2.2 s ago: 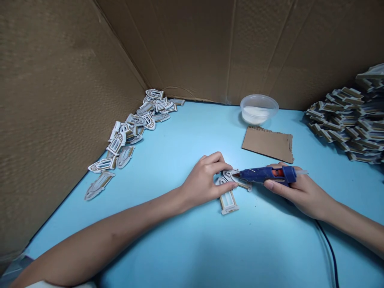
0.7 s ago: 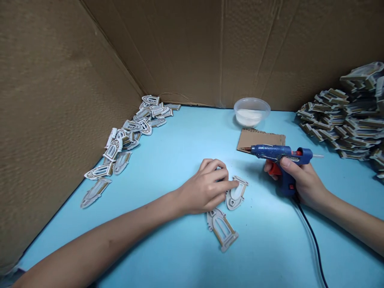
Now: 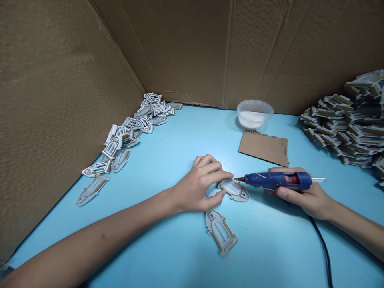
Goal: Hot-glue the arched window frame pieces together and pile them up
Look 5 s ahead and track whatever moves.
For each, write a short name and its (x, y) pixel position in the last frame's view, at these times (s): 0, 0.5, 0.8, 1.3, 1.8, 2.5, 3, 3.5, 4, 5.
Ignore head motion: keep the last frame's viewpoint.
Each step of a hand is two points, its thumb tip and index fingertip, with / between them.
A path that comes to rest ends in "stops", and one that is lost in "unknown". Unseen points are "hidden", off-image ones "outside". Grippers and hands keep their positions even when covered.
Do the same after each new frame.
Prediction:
blue hot glue gun: (279, 180) (267, 185) (267, 183) (266, 183) (266, 183) (267, 184) (274, 186) (289, 169) (273, 191) (266, 192)
white arched window frame piece: (233, 190) (236, 190) (235, 190) (234, 190) (234, 190) (234, 190) (238, 193) (237, 175) stops
white arched window frame piece: (221, 233) (221, 233) (221, 233) (221, 233) (221, 233) (221, 233) (221, 233) (220, 232) (232, 194) (233, 195)
left hand: (224, 191)/(232, 180) (229, 190)/(233, 177) (229, 191)/(234, 177) (229, 191)/(234, 177) (230, 191)/(233, 178) (229, 191)/(233, 179) (232, 195)/(236, 182) (213, 241)/(223, 212) (229, 204)/(226, 186) (231, 205)/(227, 186)
right hand: (274, 190)/(267, 179) (260, 192)/(263, 194) (260, 189)/(258, 188) (259, 191)/(257, 188) (259, 190)/(256, 189) (259, 191)/(257, 192) (270, 190)/(260, 190) (284, 169)/(274, 179) (265, 198)/(267, 203) (259, 198)/(262, 202)

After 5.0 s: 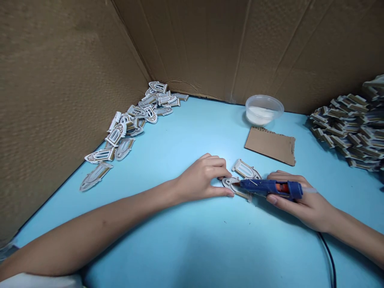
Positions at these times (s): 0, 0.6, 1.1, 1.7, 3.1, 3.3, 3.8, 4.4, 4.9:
blue hot glue gun: (273, 188) (272, 187) (296, 169) (296, 167) (270, 184) stops
left hand: (236, 199)/(231, 181) (236, 199)/(231, 181) (238, 205)/(236, 178) (224, 189)/(238, 193) (231, 189)/(234, 174) stops
right hand: (266, 193)/(267, 198) (265, 194)/(268, 199) (302, 171)/(280, 185) (296, 167)/(279, 179) (264, 196)/(267, 194) (264, 195)/(269, 197) (262, 193)/(264, 197) stops

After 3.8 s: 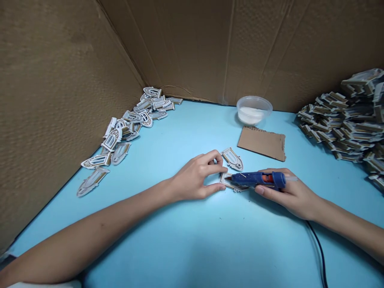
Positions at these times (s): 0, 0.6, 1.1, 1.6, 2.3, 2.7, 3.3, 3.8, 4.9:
blue hot glue gun: (259, 180) (259, 180) (259, 179) (282, 166) (263, 158) (261, 159) (263, 165) stops
white arched window frame piece: (232, 159) (232, 159) (232, 159) (232, 159) (232, 159) (232, 159) (222, 155) (237, 179) outside
white arched window frame piece: (234, 183) (234, 183) (234, 183) (237, 185) (231, 188) (232, 175) (220, 159) (236, 183) outside
left hand: (225, 188)/(229, 173) (226, 188)/(229, 172) (225, 188)/(228, 173) (227, 189)/(230, 173) (217, 190)/(223, 181) (221, 179)/(224, 169) (223, 163)/(221, 154) (236, 187)/(230, 184) outside
right hand: (254, 188)/(257, 192) (254, 187)/(259, 193) (254, 187)/(257, 192) (272, 175)/(266, 177) (271, 168)/(269, 156) (274, 179)/(261, 169) (230, 162)/(225, 153) (243, 196)/(241, 179) (339, 223)/(330, 202)

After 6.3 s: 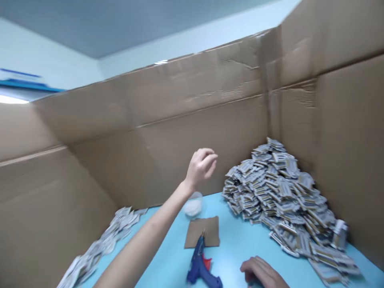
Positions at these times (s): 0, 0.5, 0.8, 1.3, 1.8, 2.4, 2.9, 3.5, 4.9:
white arched window frame piece: hidden hidden hidden hidden hidden (118, 277) outside outside outside
white arched window frame piece: hidden hidden hidden hidden hidden (136, 264) outside outside outside
left hand: (215, 163)/(218, 160) (96, 265)/(106, 260) (76, 275)/(79, 271) (74, 285)/(71, 279) (73, 278)/(72, 274) (94, 284)/(100, 268) outside (171, 244)/(164, 249) (196, 200)/(194, 196)

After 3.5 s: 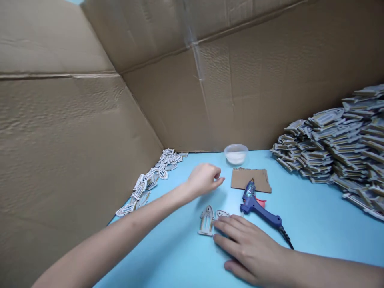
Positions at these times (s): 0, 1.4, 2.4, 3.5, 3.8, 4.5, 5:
small translucent window pane: hidden hidden hidden (218, 223) (216, 224) (206, 221) (206, 222)
left hand: (222, 179)/(215, 181) (238, 152)/(235, 149) (245, 149)/(240, 148) (223, 223)/(222, 226) (219, 224)/(220, 222) (209, 215)/(212, 214) (209, 216)/(208, 217)
right hand: (226, 270)/(214, 244) (231, 281)/(222, 254) (231, 281)/(224, 257) (238, 240)/(226, 234) (241, 253)/(224, 243) (238, 248)/(228, 255) (239, 250)/(228, 258)

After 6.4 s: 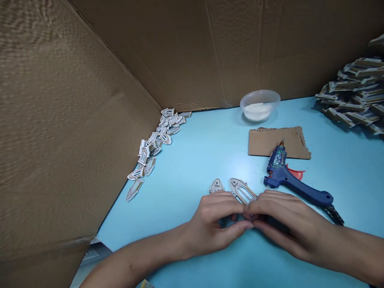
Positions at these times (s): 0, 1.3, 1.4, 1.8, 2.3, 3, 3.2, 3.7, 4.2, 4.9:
white arched window frame piece: (217, 189) (217, 189) (217, 189) (217, 189) (217, 189) (217, 189) (217, 189) (217, 189) (217, 189) (220, 197)
white arched window frame piece: (244, 193) (233, 190) (232, 190) (232, 190) (232, 192) (232, 192) (232, 191) (232, 191) (228, 188) (231, 178)
small translucent window pane: hidden hidden hidden hidden hidden hidden hidden hidden (210, 201) (224, 198)
small translucent window pane: (248, 218) (230, 190) (229, 190) (230, 193) (231, 193) (231, 193) (231, 192) (232, 192) (229, 190) (231, 180)
left hand: (253, 228)/(253, 220) (233, 191)/(234, 185) (233, 191)/(234, 185) (222, 193)/(226, 198) (223, 189)/(230, 194) (224, 191)/(231, 194) (223, 191)/(231, 193) (221, 190)/(230, 193) (206, 178)/(220, 182) (216, 197)/(225, 187)
right hand: (260, 222)/(247, 221) (256, 229)/(242, 226) (256, 229)/(242, 226) (256, 229)/(241, 225) (256, 229)/(242, 226) (256, 229)/(243, 226) (256, 229)/(243, 226) (256, 229)/(243, 226) (256, 230)/(243, 226) (287, 187)/(315, 180)

